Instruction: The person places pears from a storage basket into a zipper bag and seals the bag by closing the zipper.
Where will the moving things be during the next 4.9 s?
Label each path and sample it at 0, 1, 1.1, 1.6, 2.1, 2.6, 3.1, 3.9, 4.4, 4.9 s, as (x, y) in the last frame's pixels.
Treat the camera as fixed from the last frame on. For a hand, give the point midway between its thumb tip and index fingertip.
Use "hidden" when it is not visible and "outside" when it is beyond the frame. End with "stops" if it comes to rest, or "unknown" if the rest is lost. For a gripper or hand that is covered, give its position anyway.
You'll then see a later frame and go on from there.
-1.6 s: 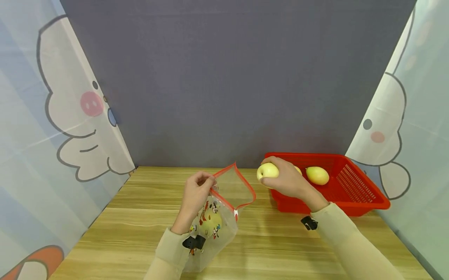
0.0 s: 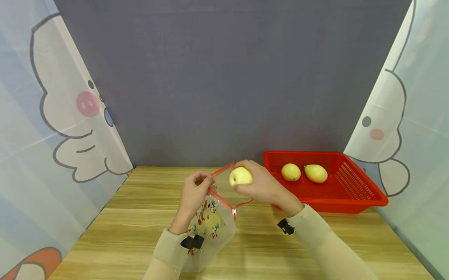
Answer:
yellow pear: (241, 178) (231, 182) (231, 182) (227, 212) (221, 210) (221, 211) (221, 211) (221, 211) (223, 215) (224, 218)
left hand: (211, 180) (210, 179) (210, 179) (211, 179) (210, 179) (210, 180) (210, 180) (218, 178) (220, 176) (224, 179)
right hand: (233, 181) (221, 184) (220, 184) (228, 175) (231, 171) (235, 172) (242, 170) (255, 167) (263, 163) (270, 159)

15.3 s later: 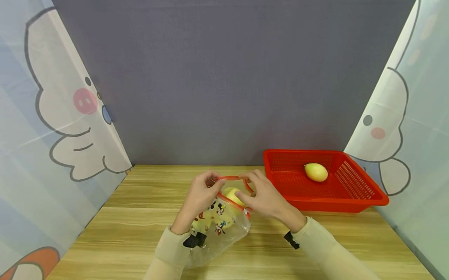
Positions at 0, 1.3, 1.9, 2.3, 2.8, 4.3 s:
yellow pear: (234, 198) (240, 218) stops
right hand: (237, 188) (246, 178) unknown

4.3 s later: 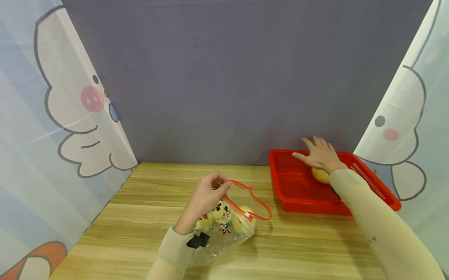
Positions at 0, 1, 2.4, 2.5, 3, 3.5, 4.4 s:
yellow pear: (322, 175) (322, 175) (317, 179) (316, 178) (316, 173) (317, 168) (313, 159)
right hand: (302, 147) (314, 157) (308, 178) (309, 178) (309, 171) (307, 165) (305, 159)

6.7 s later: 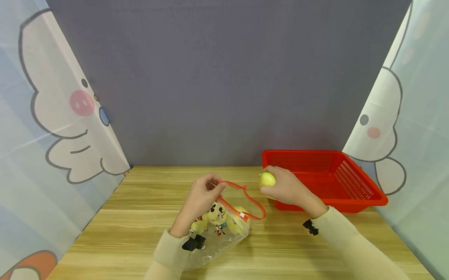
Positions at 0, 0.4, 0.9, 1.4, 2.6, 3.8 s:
yellow pear: (269, 182) (258, 190) (249, 194) (239, 197) (230, 198) (232, 198)
right hand: (265, 187) (254, 196) (243, 200) (234, 199) (242, 189) (242, 190)

